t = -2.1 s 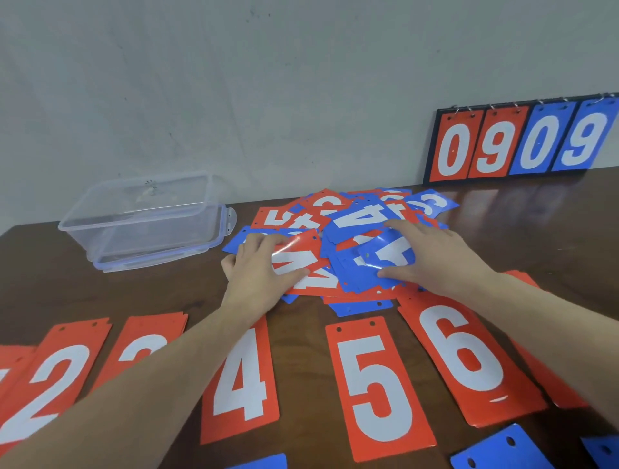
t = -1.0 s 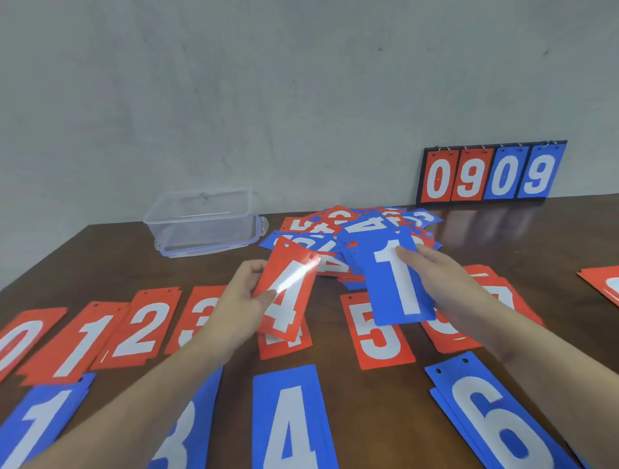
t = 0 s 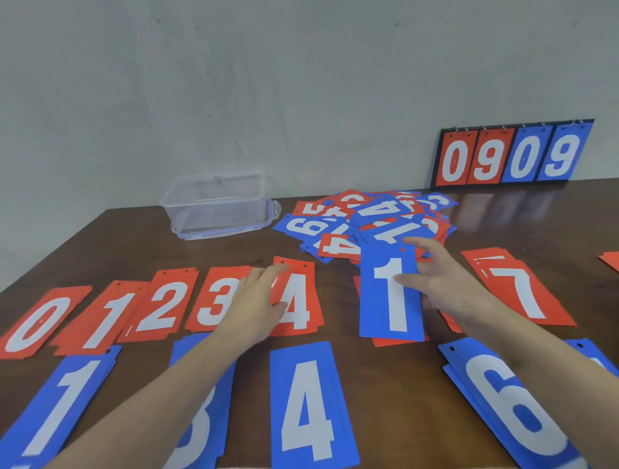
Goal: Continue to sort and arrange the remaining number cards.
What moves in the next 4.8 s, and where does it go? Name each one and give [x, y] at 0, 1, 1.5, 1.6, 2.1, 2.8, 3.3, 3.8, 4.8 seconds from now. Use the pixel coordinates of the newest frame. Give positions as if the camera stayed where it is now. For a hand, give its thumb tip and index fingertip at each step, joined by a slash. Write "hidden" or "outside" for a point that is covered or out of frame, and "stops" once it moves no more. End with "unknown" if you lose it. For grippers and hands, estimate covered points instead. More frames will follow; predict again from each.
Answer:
blue number 1 card: [391, 292] [61, 394] [45, 421] [46, 409] stops
blue number 1 card: [399, 233] [399, 233] [399, 233] [399, 233] [399, 233] [399, 233] [399, 234] [402, 232] [433, 214]
blue number 4 card: [379, 209] [379, 209] [379, 209] [379, 209] [379, 209] [379, 209] [379, 209] [383, 212] [393, 203]
left hand: [286, 298]/[286, 260] outside outside outside [191, 292]/[197, 282] [333, 239]/[333, 226] [366, 219]/[368, 209] [375, 219]/[369, 207] [355, 214]/[364, 211]
right hand: [390, 277]/[398, 244] [90, 345]/[80, 332] [65, 373]/[70, 339] [65, 367]/[69, 336] [236, 274]/[235, 262] [396, 239]/[403, 224] [395, 239]/[408, 207] [398, 240]/[409, 203] [424, 222]/[441, 206]

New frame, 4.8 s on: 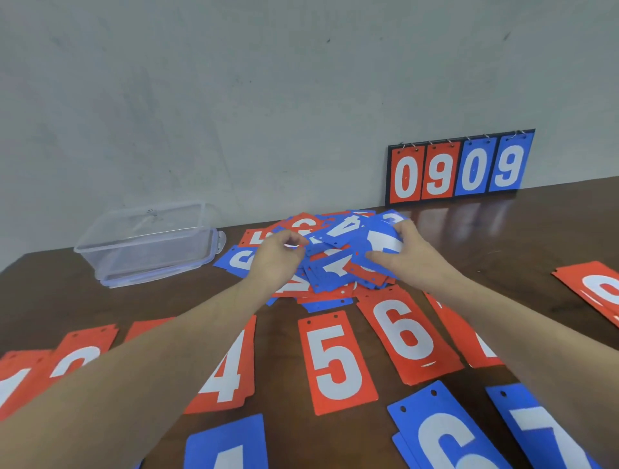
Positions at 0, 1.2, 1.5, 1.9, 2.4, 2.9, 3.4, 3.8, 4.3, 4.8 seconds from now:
blue number 1 card: [377, 244] [403, 250] [399, 262] [316, 294] [88, 421] outside outside outside stops
blue number 4 card: [340, 230] [351, 227] [327, 244] [249, 268] outside outside outside [0, 466] [238, 441] [239, 454]
left hand: [298, 247]/[307, 242] [340, 235]/[335, 224] [312, 256]/[313, 233] [216, 290]/[222, 270] outside outside outside outside [194, 409]/[197, 393] [214, 413]/[216, 392]
right hand: [369, 253]/[386, 233] [407, 231]/[409, 243] [399, 242]/[403, 245] [322, 285]/[328, 244] [147, 349]/[144, 332] outside outside [75, 391]/[62, 378] [262, 345]/[258, 335] [295, 337]/[292, 324]

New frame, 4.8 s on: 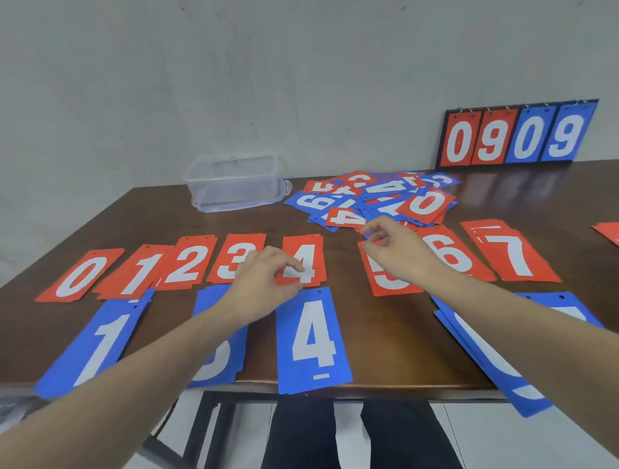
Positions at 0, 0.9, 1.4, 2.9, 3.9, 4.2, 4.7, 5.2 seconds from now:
blue number 6 card: [313, 202] [313, 202] [316, 205] [314, 192] [274, 230] [232, 237] [234, 259] [268, 262]
blue number 4 card: [387, 187] [387, 187] [382, 190] [385, 185] [354, 240] [311, 263] [311, 324] [303, 336]
left hand: [302, 283]/[305, 268] [327, 199]/[323, 193] [319, 202]/[309, 195] [326, 188]/[314, 181] [263, 247]/[261, 237] [205, 259]/[200, 255] [187, 279]/[189, 269] [229, 257]/[236, 253]
right hand: [363, 239]/[361, 231] [396, 202]/[392, 195] [375, 188]/[390, 176] [375, 186]/[384, 178] [357, 229]/[353, 229] [315, 262]/[314, 236] [299, 291]/[299, 279] [344, 270]/[342, 262]

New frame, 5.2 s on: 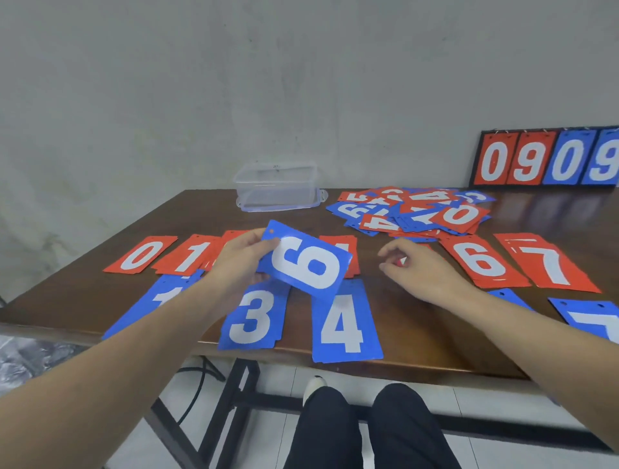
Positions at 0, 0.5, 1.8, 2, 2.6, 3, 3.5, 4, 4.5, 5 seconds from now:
blue number 6 card: [304, 259] [446, 276] [522, 352] stops
red number 0 card: [460, 216] [460, 216] [460, 216] [460, 216] [455, 220] [455, 214] [469, 203] [466, 195] [431, 199] [395, 209]
red number 4 card: [429, 196] [429, 196] [429, 196] [429, 196] [429, 196] [429, 193] [426, 194] [420, 180] [372, 195] [331, 231]
left hand: [278, 239]/[284, 237] [434, 248]/[446, 239] [387, 229]/[392, 223] [384, 219]/[383, 214] [411, 212]/[399, 205] [420, 193]/[411, 189] [421, 197]/[411, 188] [411, 180]/[408, 157] [356, 181]/[354, 178] [315, 217]/[312, 208]
right hand: [379, 262]/[378, 254] [550, 252]/[545, 244] [462, 229]/[458, 223] [446, 218]/[447, 213] [443, 219]/[460, 202] [443, 218]/[456, 199] [459, 212]/[468, 186] [462, 207]/[486, 176] [440, 195]/[435, 198] [410, 224]/[411, 225]

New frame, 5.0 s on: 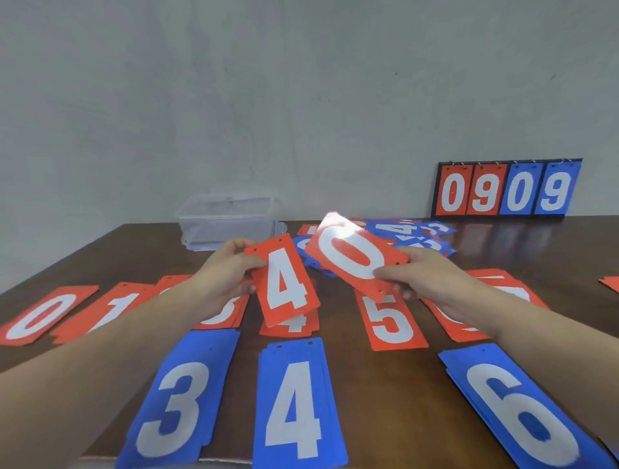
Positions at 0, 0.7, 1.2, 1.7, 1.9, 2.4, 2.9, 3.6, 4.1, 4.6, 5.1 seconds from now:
red number 0 card: [355, 253] [357, 284] [271, 307] [123, 327] [79, 322] [49, 321] [47, 314] stops
red number 4 card: [282, 279] [291, 307] stops
red number 4 card: [344, 264] [344, 264] [344, 264] [344, 264] [344, 264] [344, 264] [344, 264] [344, 264] [343, 263] [341, 262] [311, 246]
blue number 1 card: [390, 254] [390, 254] [390, 254] [390, 254] [390, 254] [390, 254] [390, 254] [390, 254] [398, 254] [396, 250] [394, 222]
left hand: [264, 261]/[261, 251] [286, 290]/[289, 270] [199, 303]/[206, 297] [4, 340]/[10, 330] outside outside [91, 294]/[97, 284] [321, 256]/[325, 248] [355, 265]/[338, 248] [337, 256]/[334, 245] [292, 238]/[297, 232]
right hand: [372, 269]/[374, 268] [377, 274]/[379, 266] [286, 281]/[280, 274] [132, 306]/[131, 293] [89, 299]/[88, 288] [68, 296]/[71, 278] [130, 276]/[132, 259] [369, 246]/[368, 240] [395, 259]/[410, 238] [395, 257]/[404, 222] [392, 222]/[391, 231]

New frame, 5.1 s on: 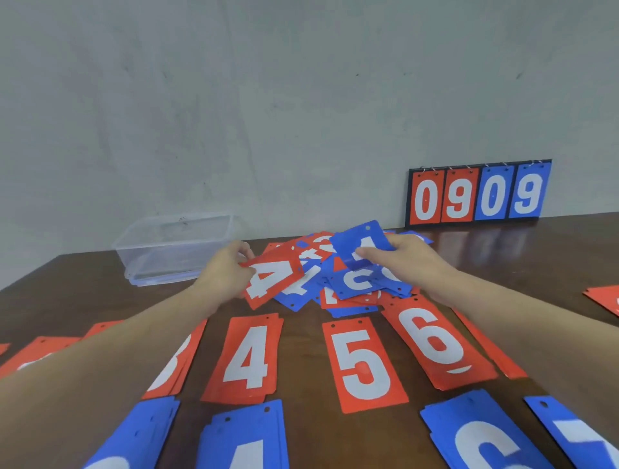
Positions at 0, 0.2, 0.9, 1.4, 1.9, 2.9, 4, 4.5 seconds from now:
red number 4 card: [271, 276] [262, 271] [202, 310] [234, 340] [245, 357] hidden [235, 353] [235, 353]
blue number 1 card: [362, 246] [357, 249] [291, 310] [314, 319] [326, 328] [8, 423] outside outside
left hand: [248, 268]/[252, 262] [242, 277]/[241, 252] [178, 314]/[188, 292] [224, 350]/[220, 292] [235, 354]/[238, 314] outside [25, 388]/[37, 372] [259, 315]/[265, 299]
right hand: [359, 246]/[359, 255] [358, 235]/[351, 252] [294, 290]/[293, 280] [317, 292]/[326, 268] [336, 287]/[337, 282] [55, 375]/[28, 360] [107, 368]/[105, 337] [321, 296]/[318, 275]

